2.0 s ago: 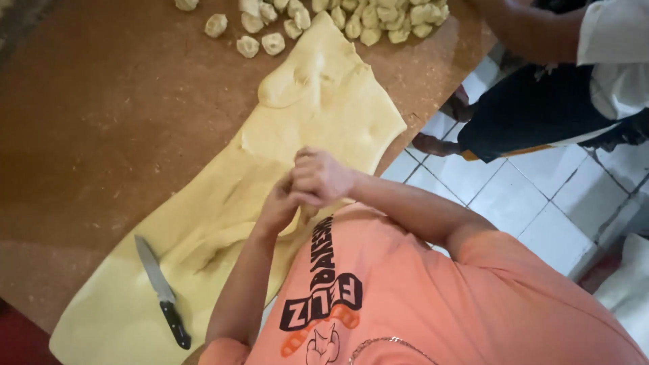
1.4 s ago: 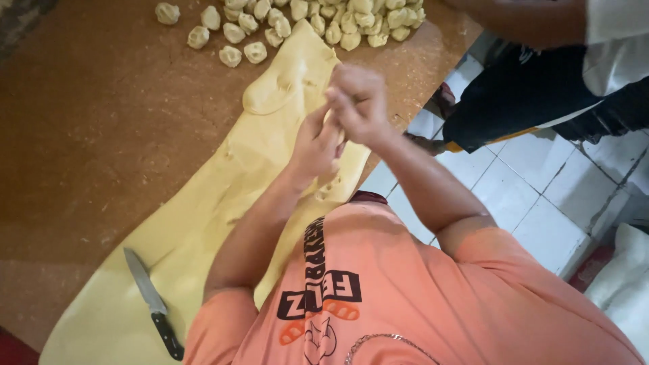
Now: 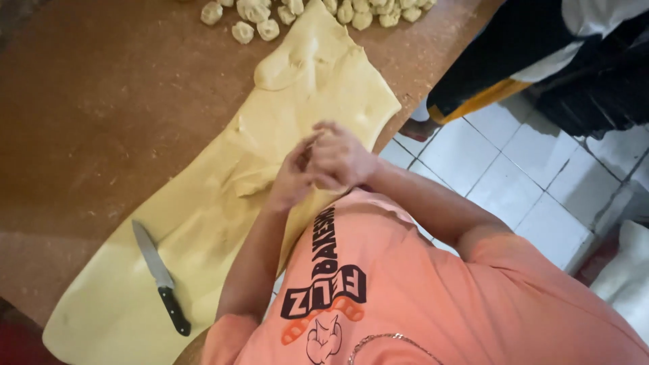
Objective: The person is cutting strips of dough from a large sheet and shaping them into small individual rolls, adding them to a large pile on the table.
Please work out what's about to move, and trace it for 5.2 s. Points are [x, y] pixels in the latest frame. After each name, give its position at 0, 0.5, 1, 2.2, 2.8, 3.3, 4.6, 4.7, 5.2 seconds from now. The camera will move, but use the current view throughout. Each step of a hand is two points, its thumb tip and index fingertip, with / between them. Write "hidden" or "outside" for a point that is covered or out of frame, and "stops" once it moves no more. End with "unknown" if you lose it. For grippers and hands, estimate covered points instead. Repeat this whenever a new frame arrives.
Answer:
rolled rope of dough: [279, 180] [289, 191] [271, 189] [302, 207] [288, 194] [297, 211] [352, 162] [354, 157] [358, 152]
left hand: [319, 165]/[316, 156] [347, 194]/[342, 200] [299, 172]/[304, 180] [316, 215]/[311, 215] [300, 184]/[299, 191] [304, 193]/[298, 164] [335, 133]/[346, 149] [362, 149]/[359, 164] [355, 137]/[354, 125]
right hand: [307, 164]/[318, 168] [295, 113]/[308, 112] [281, 168]/[296, 171] [289, 121]/[300, 108] [283, 155]/[285, 163] [285, 197]/[289, 197] [333, 110]/[341, 124] [344, 103]/[354, 115] [352, 129]/[355, 129]

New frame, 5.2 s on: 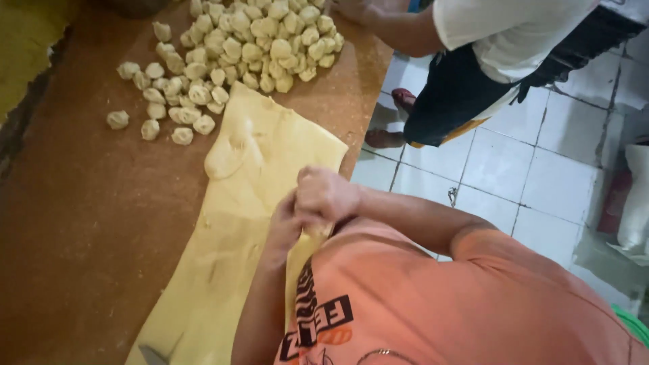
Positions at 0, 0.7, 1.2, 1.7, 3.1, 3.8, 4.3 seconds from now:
rolled rope of dough: [314, 225] [338, 211] [350, 199] [375, 166] [329, 189] [367, 140] [389, 114]
left hand: [309, 208]/[305, 195] [341, 211]/[350, 202] [331, 156]/[344, 172] [386, 170]/[377, 167] [333, 176]/[337, 165] [349, 153]/[361, 129] [399, 126]/[407, 121]
right hand: [295, 216]/[300, 210] [317, 134]/[321, 110] [324, 152]/[333, 154] [326, 86]/[331, 69] [329, 160]/[325, 160] [366, 89]/[370, 100] [355, 56]/[362, 54]

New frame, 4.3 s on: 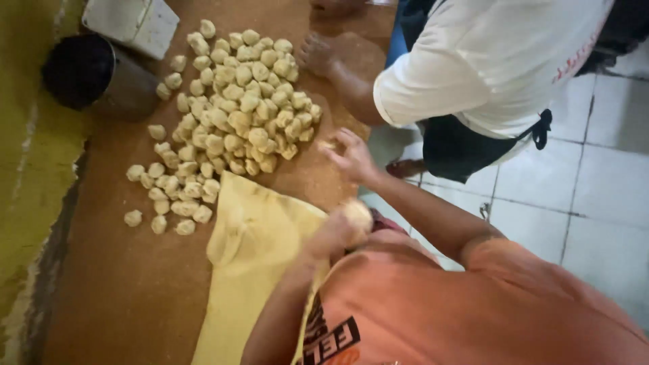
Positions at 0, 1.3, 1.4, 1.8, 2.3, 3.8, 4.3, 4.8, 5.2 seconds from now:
black-handled kitchen knife: hidden hidden hidden hidden outside outside outside [204, 342] [202, 339]
rolled rope of dough: [355, 216] [337, 237] [336, 234] [372, 237] [340, 204] hidden hidden hidden hidden
small cluster of dough balls: [174, 193] [174, 193] [174, 193] [174, 193] [174, 193] [174, 193] [174, 193] [174, 193] [163, 198]
left hand: [366, 229]/[375, 221] [336, 218]/[342, 214] [326, 206]/[336, 206] [375, 239]/[377, 237] [348, 189]/[355, 191] outside [244, 349]/[248, 356] [239, 345]/[244, 348] [241, 344]/[247, 349]
right hand: [317, 150]/[326, 144] [316, 225]/[331, 222] [314, 228]/[330, 222] [326, 169]/[326, 155] [327, 207]/[332, 209] [303, 240]/[291, 206] [256, 211]/[244, 192] [208, 203]/[192, 180] [187, 207]/[158, 177]

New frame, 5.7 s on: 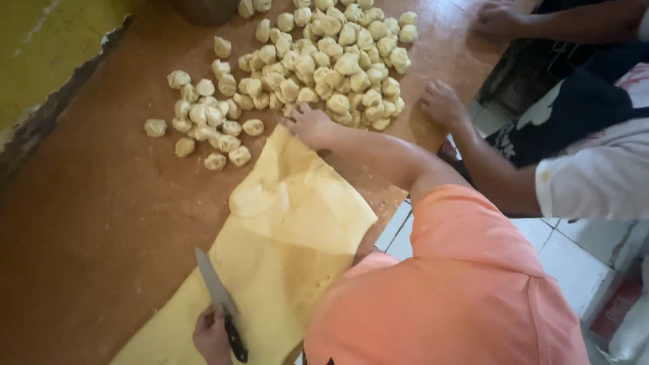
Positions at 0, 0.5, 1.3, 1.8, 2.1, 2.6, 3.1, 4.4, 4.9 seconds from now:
black-handled kitchen knife: [221, 302] [230, 312] [337, 175] [348, 156] [345, 161] [310, 175] hidden [339, 199] [251, 140]
small cluster of dough balls: [208, 117] [209, 113] [210, 106] [202, 76] [195, 92] [219, 151] hidden [200, 129] [204, 120]
left hand: [221, 306]/[218, 311] [243, 282]/[245, 288] [265, 127]/[268, 105] [189, 110]/[173, 95] [181, 109]/[162, 89] [197, 309]/[196, 313] [196, 310]/[196, 315] [241, 106]/[221, 99] [249, 181]/[245, 189]
right hand: [304, 133]/[283, 119] [327, 125]/[335, 127] [352, 193]/[346, 186] [349, 189]/[348, 182] [345, 189]/[342, 183] [326, 181]/[321, 162] [316, 168]/[299, 142] [352, 213]/[346, 189] [267, 154]/[269, 152]

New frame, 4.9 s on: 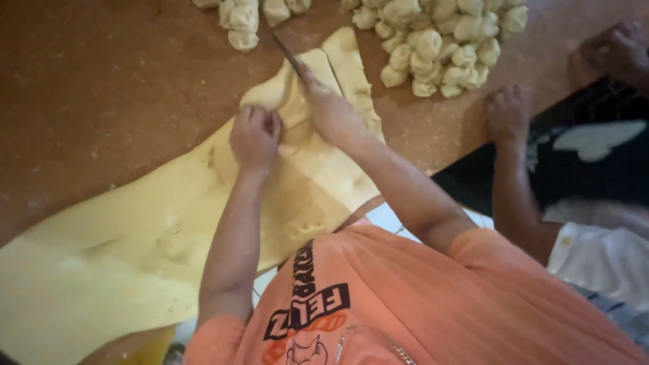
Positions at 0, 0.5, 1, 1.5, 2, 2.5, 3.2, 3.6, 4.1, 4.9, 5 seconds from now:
black-handled kitchen knife: [299, 69] [319, 130] [400, 284] [316, 161] [276, 98] [394, 309] [161, 251] [136, 251] stops
wide dough strip: hidden hidden hidden hidden hidden hidden [335, 180] [331, 165] [336, 175] [223, 249] [217, 218]
left hand: [274, 115]/[266, 123] [226, 145]/[229, 137] [185, 283]/[186, 283] [179, 267]/[179, 275] [169, 267]/[172, 276] [185, 289]/[191, 284] [181, 293]/[165, 292] [201, 220]/[189, 210] [285, 123]/[282, 105] [174, 315]/[169, 289] [155, 298]/[145, 271]
right hand: [307, 91]/[305, 86] [337, 181]/[323, 142] [410, 307]/[402, 275] [330, 191]/[319, 165] [298, 145]/[286, 108] [408, 330]/[393, 293] [339, 240]/[336, 220] [303, 143]/[272, 86] [338, 166]/[333, 156] [350, 177]/[361, 150] [350, 180]/[365, 152]

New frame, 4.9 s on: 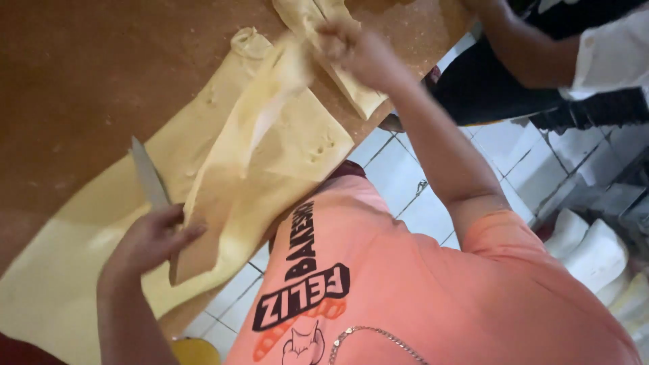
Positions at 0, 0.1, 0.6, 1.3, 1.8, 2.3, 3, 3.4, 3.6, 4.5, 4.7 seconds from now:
wide dough strip: [235, 162] [225, 149] stops
thick dough strip: [330, 61] [330, 61] [327, 53] [188, 188] [172, 200] stops
ragged-edged dough strip: [345, 25] [345, 25] [345, 25] [331, 6] outside [335, 79] [265, 121] [297, 144] [345, 92] [289, 190] [265, 198]
left hand: [201, 227]/[192, 212] [181, 226]/[168, 207] [277, 179]/[284, 160] [204, 218]/[179, 192] [247, 144]/[225, 131] [276, 157]/[263, 144] [182, 222]/[172, 218] [259, 150]/[257, 141] [376, 86]/[368, 85] [308, 203]/[313, 211] [273, 223]/[279, 239]
right hand: [336, 58]/[340, 31] [340, 88]/[348, 57] [346, 81]/[339, 69] [340, 72]/[365, 38] [341, 44]/[343, 32] [355, 99]/[360, 74] [347, 29]/outside [355, 52]/[368, 13] [382, 78]/[385, 50] [296, 216]/[296, 207] [246, 258]/[251, 245]

